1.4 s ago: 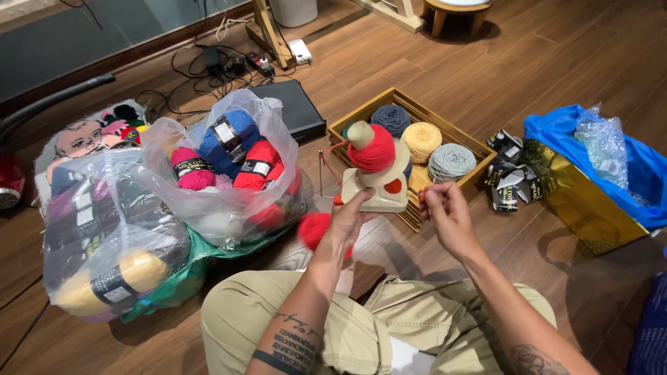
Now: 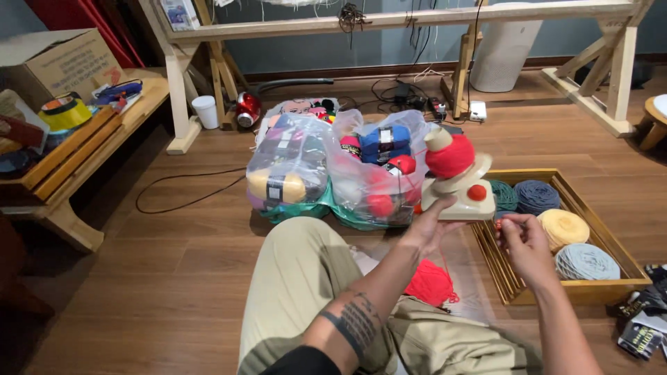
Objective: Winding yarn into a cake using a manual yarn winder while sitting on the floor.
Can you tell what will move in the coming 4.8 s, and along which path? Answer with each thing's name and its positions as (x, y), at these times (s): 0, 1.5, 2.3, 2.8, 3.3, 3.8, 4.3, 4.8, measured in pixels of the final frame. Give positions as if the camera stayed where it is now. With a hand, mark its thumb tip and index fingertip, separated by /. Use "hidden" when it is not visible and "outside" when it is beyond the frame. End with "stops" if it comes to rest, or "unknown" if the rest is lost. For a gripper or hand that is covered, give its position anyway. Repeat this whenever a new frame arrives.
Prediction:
cream and orange manual yarn winder: (459, 196) (360, 198) (315, 188) (304, 177) (306, 183) (303, 182) (302, 177) (321, 190)
wound red yarn cake: (450, 157) (355, 166) (306, 164) (293, 151) (307, 160) (304, 160) (295, 152) (315, 163)
left hand: (451, 201)/(458, 193) (362, 200)/(359, 200) (311, 191)/(314, 193) (299, 175)/(303, 180) (309, 185)/(309, 189) (305, 185)/(303, 185) (302, 179)/(305, 180) (315, 186)/(320, 185)
right hand: (508, 224)/(505, 219) (402, 176)/(401, 175) (345, 162)/(344, 160) (337, 188)/(335, 187) (339, 177)/(336, 176) (334, 188)/(333, 184) (335, 192)/(333, 187) (353, 171)/(352, 167)

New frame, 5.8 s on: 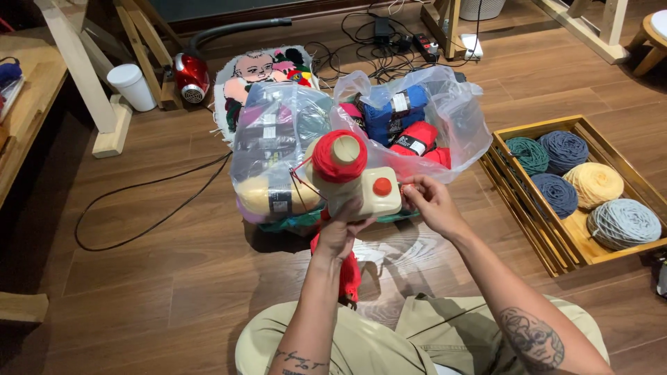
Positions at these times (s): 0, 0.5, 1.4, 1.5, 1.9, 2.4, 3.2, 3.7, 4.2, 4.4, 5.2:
cream and orange manual yarn winder: (361, 192) (355, 193) (358, 195) (370, 199) (369, 200) (361, 195) (367, 198) (355, 194) (380, 204) (365, 196) (369, 199)
wound red yarn cake: (339, 157) (334, 156) (338, 155) (358, 160) (356, 160) (348, 152) (363, 156) (342, 153) (376, 164) (359, 156) (363, 158)
left hand: (361, 201)/(356, 191) (354, 193)/(351, 191) (365, 198)/(354, 189) (369, 199)/(357, 189) (373, 209)/(363, 199) (360, 201)/(349, 193) (371, 202)/(358, 191) (362, 198)/(349, 193) (386, 209)/(373, 198) (367, 208)/(359, 200) (374, 208)/(362, 198)
right hand: (405, 188)/(401, 181) (402, 199)/(397, 198) (405, 198)/(402, 193) (414, 185)/(412, 180) (423, 183)/(422, 172) (404, 221)/(401, 217) (420, 209)/(417, 200) (403, 220)/(398, 215) (432, 174)/(431, 166) (420, 201)/(417, 195) (426, 199)/(423, 191)

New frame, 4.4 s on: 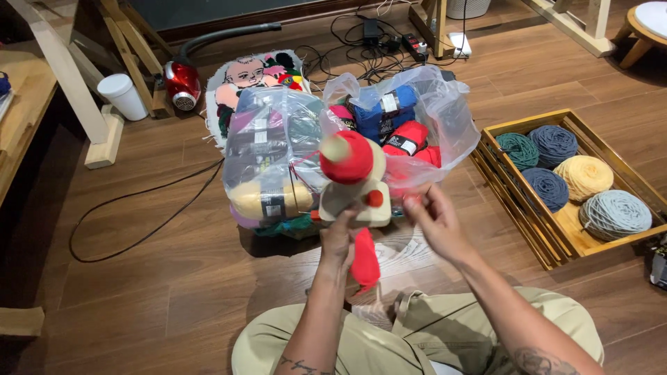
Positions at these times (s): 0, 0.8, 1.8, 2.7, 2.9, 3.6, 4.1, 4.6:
wound red yarn cake: (347, 158) (351, 160) (329, 155) (337, 162) (341, 165) (356, 159) (353, 164) (341, 165)
left hand: (357, 209)/(350, 202) (364, 210)/(352, 200) (346, 205)/(335, 199) (352, 199)/(340, 193) (355, 203)/(345, 198) (363, 210)/(354, 205) (364, 209)/(351, 199) (348, 203)/(334, 200)
right hand: (407, 201)/(404, 196) (413, 199)/(410, 191) (392, 231)/(389, 220) (398, 218)/(393, 212) (395, 224)/(390, 218) (414, 197)/(409, 190) (398, 193)/(396, 190) (386, 226)/(382, 223)

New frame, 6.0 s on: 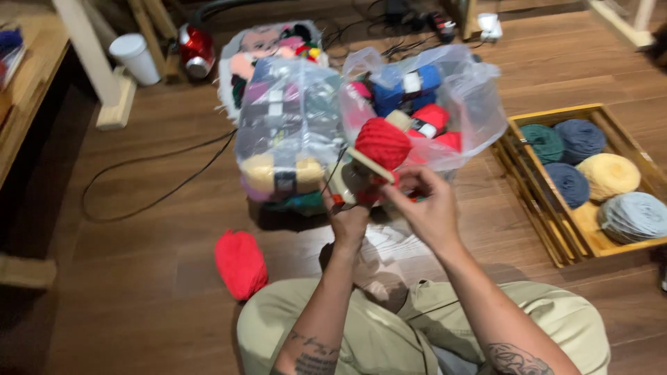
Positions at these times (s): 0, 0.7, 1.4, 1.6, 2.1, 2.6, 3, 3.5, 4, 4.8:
cream and orange manual yarn winder: (356, 177) (356, 180) (373, 186) (363, 183) (379, 200) (385, 220) (398, 224) (394, 204) (412, 218) (419, 230)
wound red yarn cake: (382, 145) (394, 152) (418, 175) (405, 165) (391, 158) (407, 188) (438, 249) (430, 201) (428, 171) (428, 184)
left hand: (379, 190)/(345, 173) (368, 190)/(331, 168) (374, 205)/(348, 164) (371, 195)/(345, 166) (370, 191)/(370, 197) (377, 204)/(377, 191) (398, 241)/(396, 190) (409, 214)/(372, 185) (421, 215)/(387, 194) (422, 221)/(400, 191)
right hand: (383, 191)/(394, 175) (437, 173)/(431, 167) (418, 123)/(411, 125) (428, 161)/(417, 159) (427, 197)/(419, 192) (430, 203)/(426, 204) (442, 213)/(446, 220) (435, 192)/(439, 190) (435, 185)/(432, 181) (449, 196)/(443, 190)

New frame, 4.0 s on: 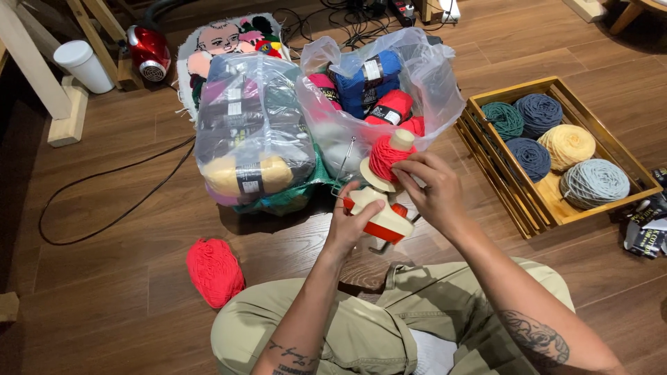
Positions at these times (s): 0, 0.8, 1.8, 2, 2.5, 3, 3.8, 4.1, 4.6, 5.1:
cream and orange manual yarn winder: (380, 206) (388, 218) (386, 215) (386, 215) (387, 218) (386, 219) (385, 221) (382, 223) (380, 211) (383, 215)
wound red yarn cake: (391, 158) (391, 171) (382, 168) (382, 167) (384, 171) (383, 174) (385, 173) (393, 173) (423, 203) (428, 214)
left hand: (387, 202)/(356, 185) (389, 208)/(368, 181) (391, 208)/(362, 182) (387, 207)/(357, 179) (388, 211)/(359, 181) (387, 212)/(356, 183) (386, 213)/(356, 181) (384, 220)/(360, 179) (383, 239)/(392, 192) (384, 243)/(398, 210)
right hand: (398, 172)/(394, 167) (413, 181)/(406, 176) (399, 182)/(397, 176) (400, 182)/(400, 179) (404, 191)/(409, 189) (396, 187)/(410, 187) (410, 183)/(419, 185) (431, 201)/(430, 190) (439, 237)/(415, 177) (458, 245)/(421, 192)

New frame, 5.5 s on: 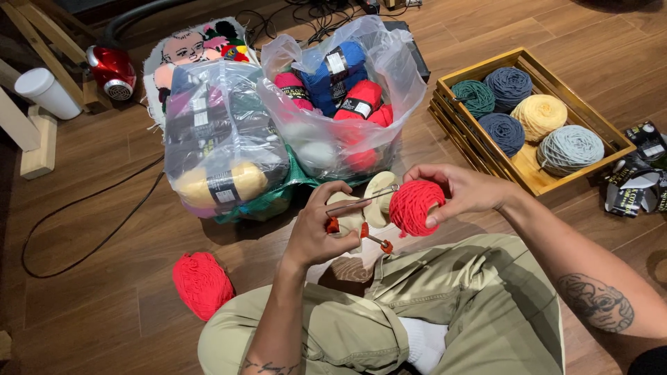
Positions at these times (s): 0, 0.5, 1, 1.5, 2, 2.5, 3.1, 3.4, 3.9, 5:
cream and orange manual yarn winder: (356, 210) (394, 211) (595, 219) outside outside outside (624, 224) (480, 213) (402, 204) (379, 213)
wound red yarn cake: (417, 207) (454, 209) outside outside hidden hidden hidden hidden hidden hidden
loose red yarn skein: (202, 284) (202, 284) (202, 284) (202, 284) (202, 284) (202, 284) (202, 284) (202, 284) (202, 284) (290, 178)
left hand: (357, 237)/(368, 204) (385, 236)/(401, 203) (576, 224)/(607, 175) outside outside outside (626, 206)/(626, 165) (446, 206)/(437, 175) (312, 185)/(300, 168) (263, 179)/(278, 175)
right hand: (431, 227)/(404, 190) (482, 222)/(439, 189) outside outside unknown

